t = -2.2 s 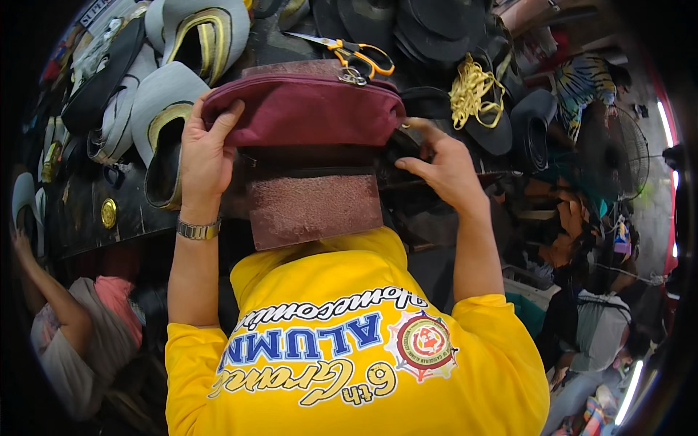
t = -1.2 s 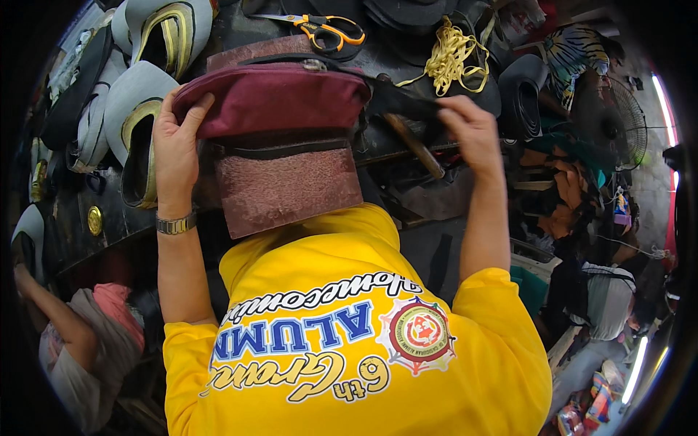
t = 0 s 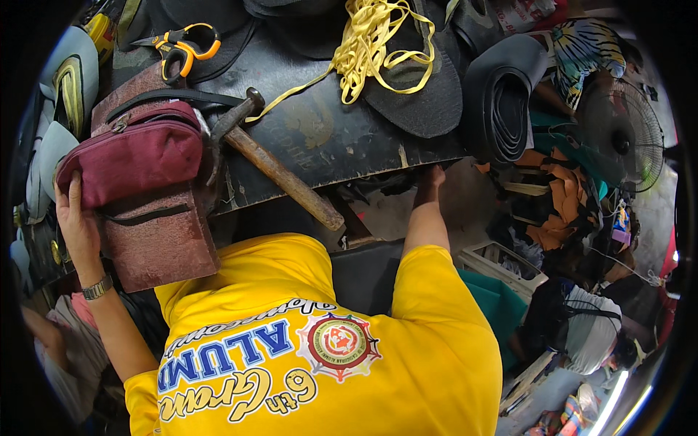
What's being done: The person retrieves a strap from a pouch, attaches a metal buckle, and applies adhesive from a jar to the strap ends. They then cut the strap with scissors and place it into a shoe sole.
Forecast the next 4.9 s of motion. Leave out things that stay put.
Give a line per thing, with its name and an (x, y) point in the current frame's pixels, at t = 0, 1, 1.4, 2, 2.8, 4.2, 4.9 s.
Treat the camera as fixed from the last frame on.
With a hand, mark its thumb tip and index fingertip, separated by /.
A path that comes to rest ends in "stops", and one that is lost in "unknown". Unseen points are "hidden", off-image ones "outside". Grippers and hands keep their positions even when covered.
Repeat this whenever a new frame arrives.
maroon zippered pouch: (133, 156) (147, 155) (139, 160) (109, 156) (111, 163) (94, 171) (93, 165)
flat black and grey pattern piece: hidden hidden hidden hidden (154, 132) (115, 104) (114, 105)
yellow utility knife: hidden hidden hidden hidden hidden (144, 157) (144, 131)
left hand: (72, 182)/(69, 163) (93, 172)/(87, 154) (91, 174)/(84, 160) (112, 164)/(88, 132) (122, 145)/(118, 129) (123, 201)/(98, 140) (118, 204)/(93, 146)
right hand: (422, 169)/(423, 164) (407, 167)/(418, 166) (382, 194)/(390, 192) (269, 120)/(265, 83) (208, 134)/(194, 123) (168, 153)/(147, 124) (158, 138)/(146, 111)

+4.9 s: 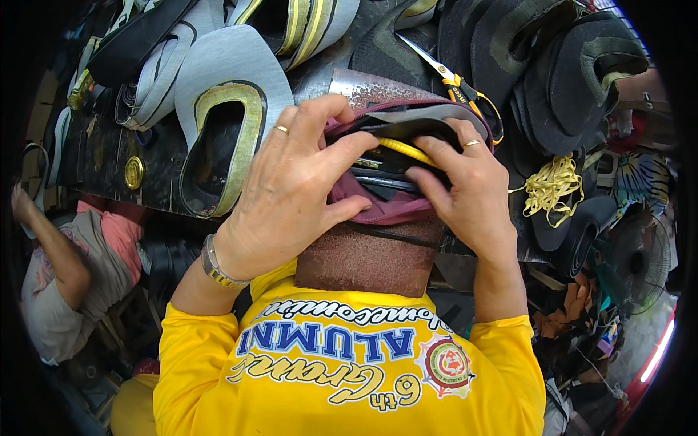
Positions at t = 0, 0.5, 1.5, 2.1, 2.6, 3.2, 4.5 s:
flat black and grey pattern piece: (414, 114) (420, 127) (414, 129) (410, 124) (410, 121) (416, 120) (397, 126)
yellow utility knife: (406, 150) (396, 198) (386, 193) (397, 214) (401, 218) (404, 218) (390, 161)
left hand: (347, 200)/(373, 134) (348, 200)/(362, 120) (356, 209)/(374, 117) (364, 188)/(377, 115) (360, 186)/(380, 117) (365, 182)/(380, 116) (320, 156)/(328, 107)
right hand: (419, 169)/(424, 139) (422, 213)/(419, 185) (411, 191)/(419, 178) (425, 187)/(417, 179) (415, 175)/(403, 161) (417, 175)/(414, 162) (395, 139)/(391, 120)

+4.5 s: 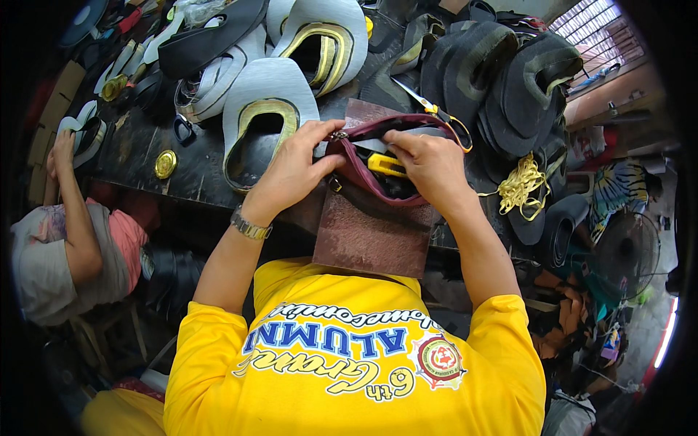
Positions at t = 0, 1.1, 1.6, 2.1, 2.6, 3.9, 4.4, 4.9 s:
maroon zippered pouch: (393, 161) (384, 156) (420, 156) (575, 172) (556, 181) stops
narrow black strap: hidden (415, 138) (415, 138) (415, 138) (415, 138) (415, 138) (400, 140) (415, 152)
small gold metal buckle: hidden hidden hidden (341, 180) hidden (382, 180) (378, 170) (397, 164)
left hand: (337, 159)/(345, 124) (326, 130)/(324, 125) (367, 121)/(371, 110) (356, 185)/(362, 179) (384, 228)/(391, 219) (373, 180)/(380, 172) (366, 170)/(375, 165) (389, 164)/(391, 163)
right hand: (392, 149)/(388, 135) (438, 137)/(445, 136) (434, 176)/(443, 157) (583, 168)/(583, 177) (486, 200)/(476, 186) (405, 222)/(408, 213) (407, 141)/(411, 133) (405, 162)/(401, 161)

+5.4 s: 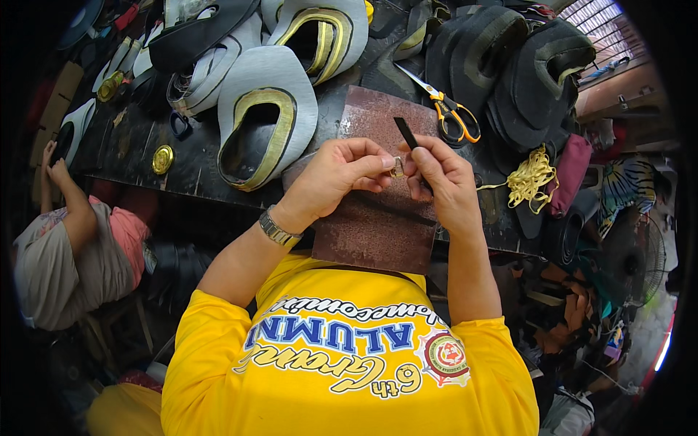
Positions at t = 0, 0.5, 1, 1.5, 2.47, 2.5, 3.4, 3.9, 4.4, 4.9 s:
narrow black strap: (412, 142) (409, 165) (401, 174) (399, 168) (395, 181) (395, 179) (422, 182) (424, 191) (417, 184) (415, 185)
small gold metal buckle: (398, 168) (391, 154) (388, 170) (388, 162) (388, 179) (387, 178) (406, 177) stops
left hand: (387, 158)/(390, 163) (379, 149)/(382, 146) (374, 157)/(380, 158) (378, 149)/(380, 154) (371, 173)/(382, 164) (370, 173)/(380, 164) (397, 181)/(402, 168) (397, 187)/(399, 174) stops
right hand: (414, 153)/(403, 146) (419, 170)/(410, 166) (411, 172)/(402, 167) (411, 175)/(406, 168) (406, 184)/(412, 165) (410, 180)/(421, 158) (445, 178)/(447, 169) (422, 192)/(429, 186) (436, 181)/(423, 184) (434, 181)/(421, 183)

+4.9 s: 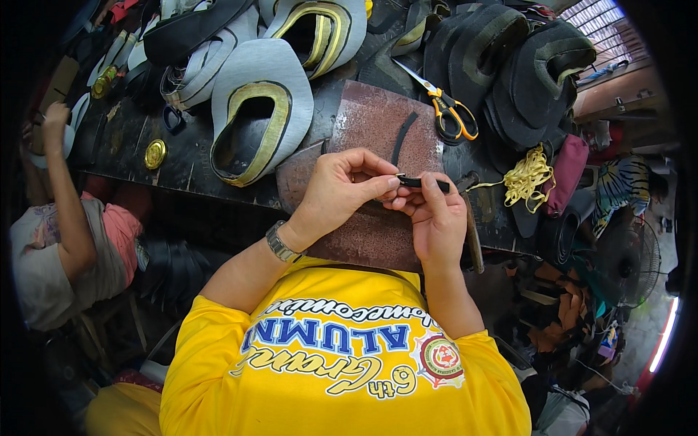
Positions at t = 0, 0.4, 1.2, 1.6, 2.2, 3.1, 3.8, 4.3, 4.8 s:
narrow black strap: (412, 182) (410, 183) (398, 168) (380, 187) (385, 192) (406, 203) (411, 207) (412, 200) (403, 201)
small gold metal buckle: (399, 178) (397, 177) (391, 176) (387, 185) (392, 190) (404, 201) (400, 201) stops
left hand: (390, 183)/(393, 172) (390, 181)/(392, 171) (383, 178)/(385, 169) (373, 178)/(384, 174) (382, 182)/(389, 176) (398, 195)/(408, 193) (400, 201)/(398, 168) (392, 186)/(388, 159) (392, 195)/(395, 189)
right hand: (431, 178)/(418, 181) (427, 183)/(415, 178) (382, 199)/(391, 187) (405, 177)/(401, 171) (408, 197)/(410, 173) (409, 204)/(415, 206) (395, 213)/(408, 196) (417, 216)/(426, 200) (397, 211)/(401, 190)

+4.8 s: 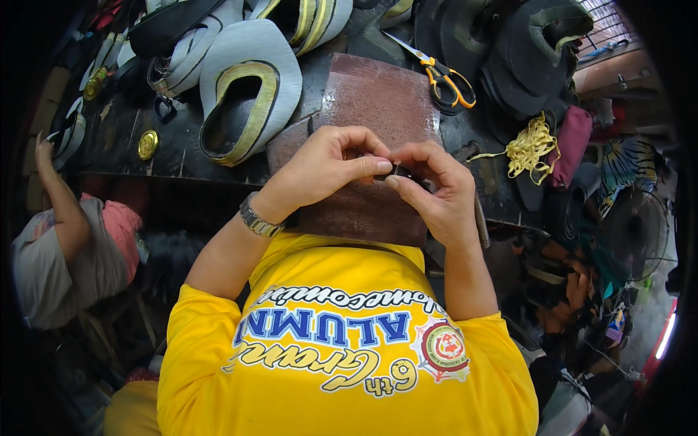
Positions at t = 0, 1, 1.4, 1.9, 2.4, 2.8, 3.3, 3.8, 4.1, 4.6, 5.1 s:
narrow black strap: (399, 171) (374, 173) (380, 174) (394, 178) (387, 181) (386, 183) (386, 147) (387, 120) stops
black strap with buckle: (315, 136) (315, 136) (315, 136) (315, 136) (315, 136) (315, 136) (315, 136) (358, 161) (365, 160) (375, 168) (374, 155)
small gold metal buckle: (395, 168) (383, 175) (387, 176) (386, 178) (378, 180) (375, 182) (366, 143) (367, 113) stops
left hand: (386, 165)/(390, 159) (387, 192)/(384, 176) (385, 186)/(383, 179) (380, 186)/(375, 175) (392, 193)/(391, 172) (381, 196)/(382, 177) (362, 157)/(371, 140) (331, 155)/(341, 135) (340, 158)/(345, 140) (351, 174)/(353, 154) (347, 152)/(351, 130)
right hand: (394, 182)/(396, 160) (397, 182)/(395, 176) (400, 177)/(397, 172) (409, 175)/(401, 174) (403, 178)/(401, 177) (402, 183)/(403, 181) (419, 160)/(416, 157) (392, 171)/(394, 161) (404, 173)/(405, 171) (416, 177)/(416, 176) (416, 169)/(422, 167)

